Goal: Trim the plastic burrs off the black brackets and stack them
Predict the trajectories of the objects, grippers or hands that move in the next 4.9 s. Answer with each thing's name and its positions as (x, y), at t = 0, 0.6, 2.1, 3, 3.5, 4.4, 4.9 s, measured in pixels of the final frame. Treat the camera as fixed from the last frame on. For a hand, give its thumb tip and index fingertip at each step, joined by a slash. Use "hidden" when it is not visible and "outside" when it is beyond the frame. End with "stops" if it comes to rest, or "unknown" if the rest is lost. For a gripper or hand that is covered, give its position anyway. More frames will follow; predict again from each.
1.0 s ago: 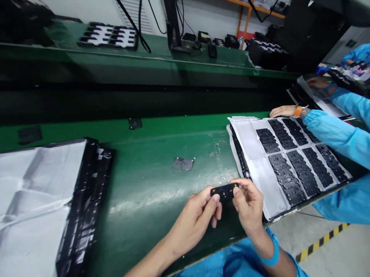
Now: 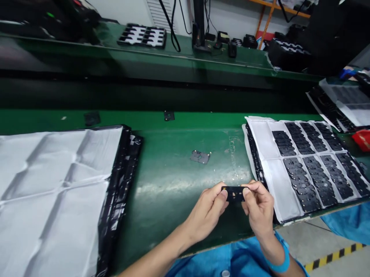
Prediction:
black plastic bracket: (234, 193) (230, 194) (227, 196) (223, 199) (200, 158) stops
black plastic bracket: (169, 115) (169, 115) (169, 115) (169, 115) (169, 115) (211, 113) hidden
left hand: (229, 188)/(223, 206) (225, 188)/(221, 203) (221, 190)/(218, 210) (216, 199)/(212, 217) (194, 157)/(194, 156) (216, 123)/(213, 120) (229, 195)/(218, 210)
right hand: (245, 187)/(245, 194) (241, 189)/(239, 193) (235, 191)/(230, 193) (230, 190)/(228, 197) (222, 196)/(218, 193) (225, 195)/(220, 193) (241, 191)/(231, 189)

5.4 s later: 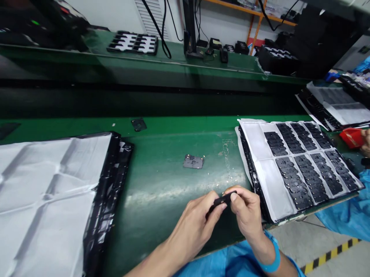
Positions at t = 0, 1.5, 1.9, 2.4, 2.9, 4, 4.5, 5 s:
black plastic bracket: (222, 201) (227, 187) (222, 191) (228, 188) (231, 184) (226, 190) (228, 191) (228, 193)
left hand: (222, 203)/(212, 217) (218, 188)/(218, 204) (215, 186)/(214, 202) (220, 196)/(223, 201) (225, 184)/(229, 192) (220, 183)/(221, 199) (226, 189)/(227, 197) (225, 189)/(227, 200)
right hand: (230, 193)/(221, 198) (235, 189)/(228, 194) (232, 193)/(224, 195) (237, 189)/(231, 195) (240, 188)/(233, 191) (234, 195)/(226, 192) (236, 190)/(231, 191) (236, 191)/(229, 192)

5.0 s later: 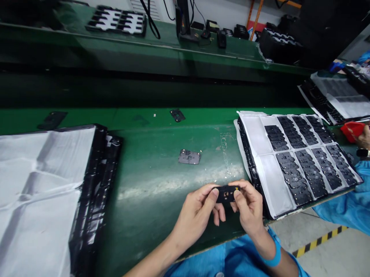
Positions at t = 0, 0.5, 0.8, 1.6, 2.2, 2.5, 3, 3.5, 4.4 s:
black plastic bracket: (227, 193) (221, 196) (220, 199) (202, 204) (188, 169) (190, 159) stops
black plastic bracket: (177, 115) (177, 115) (177, 115) (177, 115) (177, 115) (177, 115) (193, 109) (217, 175) (221, 192)
left hand: (223, 187)/(225, 198) (217, 191)/(222, 203) (216, 197)/(222, 206) (197, 198)/(205, 203) (182, 165)/(187, 165) (181, 156)/(185, 153) (208, 120)/(201, 105) (219, 179)/(223, 179) (222, 198)/(227, 203)
right hand: (235, 189)/(228, 189) (231, 189)/(223, 191) (230, 190)/(223, 196) (212, 193)/(207, 197) (198, 173)/(194, 167) (199, 166)/(196, 155) (210, 173)/(204, 164) (225, 175)/(225, 172) (233, 189)/(223, 195)

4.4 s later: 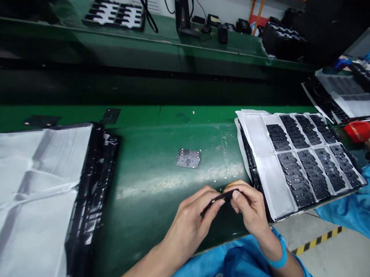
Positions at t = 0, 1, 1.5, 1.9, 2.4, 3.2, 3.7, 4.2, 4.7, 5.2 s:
black plastic bracket: (220, 199) (219, 194) (221, 192) (236, 190) (238, 190) (238, 190) (243, 186) (240, 186) (238, 191) (226, 194)
left hand: (221, 200)/(227, 206) (219, 195)/(220, 205) (216, 185)/(222, 198) (214, 182)/(217, 187) (229, 191)/(231, 195) (227, 179)/(233, 190) (224, 185)/(227, 192) (229, 183)/(228, 190) (231, 187)/(232, 190) (224, 187)/(227, 196)
right hand: (233, 191)/(222, 196) (230, 193)/(224, 195) (231, 188)/(225, 195) (232, 186)/(226, 196) (241, 184)/(234, 194) (242, 186)/(233, 194) (247, 183)/(240, 188) (244, 182)/(237, 179) (244, 185)/(236, 187) (240, 186)/(232, 189)

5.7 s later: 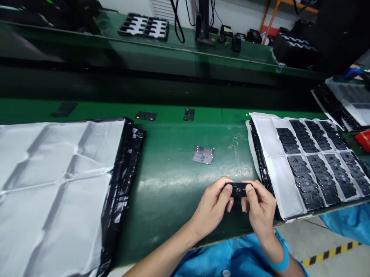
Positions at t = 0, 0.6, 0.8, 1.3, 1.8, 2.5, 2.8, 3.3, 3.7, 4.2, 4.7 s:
black plastic bracket: (238, 189) (235, 194) (234, 195) (223, 194) (219, 192) (202, 163) (202, 163) (202, 163) hidden hidden hidden
stack of black plastic brackets: (203, 154) (203, 154) (203, 154) (203, 154) (203, 154) (203, 154) (203, 154) (203, 154) (202, 157) (210, 160) (251, 169)
black plastic bracket: (146, 116) (146, 116) (146, 116) (146, 116) (146, 116) (146, 116) (170, 111) (177, 119) stops
left hand: (233, 184)/(236, 193) (232, 188)/(232, 200) (233, 192)/(231, 205) (220, 188)/(221, 204) (212, 189)/(212, 199) (177, 132)/(178, 128) (176, 116)/(169, 113) (194, 139)/(193, 131) (201, 166)/(203, 153) (210, 160)/(206, 158) (252, 168)/(250, 158)
right hand: (248, 183)/(239, 186) (244, 188)/(235, 190) (244, 187)/(236, 192) (233, 187)/(224, 193) (227, 185)/(221, 191) (224, 190)/(218, 188) (227, 193)/(219, 191) (227, 181)/(221, 175) (205, 161)/(201, 151) (212, 166)/(212, 163) (252, 169)/(250, 171)

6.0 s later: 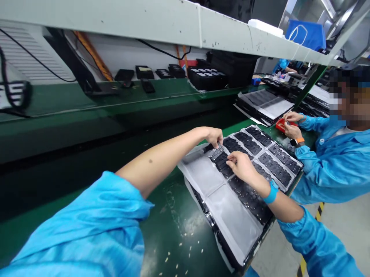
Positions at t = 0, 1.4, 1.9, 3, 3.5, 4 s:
black plastic bracket: hidden hidden hidden hidden (150, 176) (141, 182)
left hand: (223, 148)/(220, 147) (210, 151)/(212, 149) (213, 152)/(215, 150) (202, 154)/(208, 151) (152, 174)/(148, 169) (144, 188)/(144, 187)
right hand: (228, 162)/(226, 161) (222, 149)/(215, 141) (222, 151)/(218, 154) (238, 167)/(228, 159) unknown

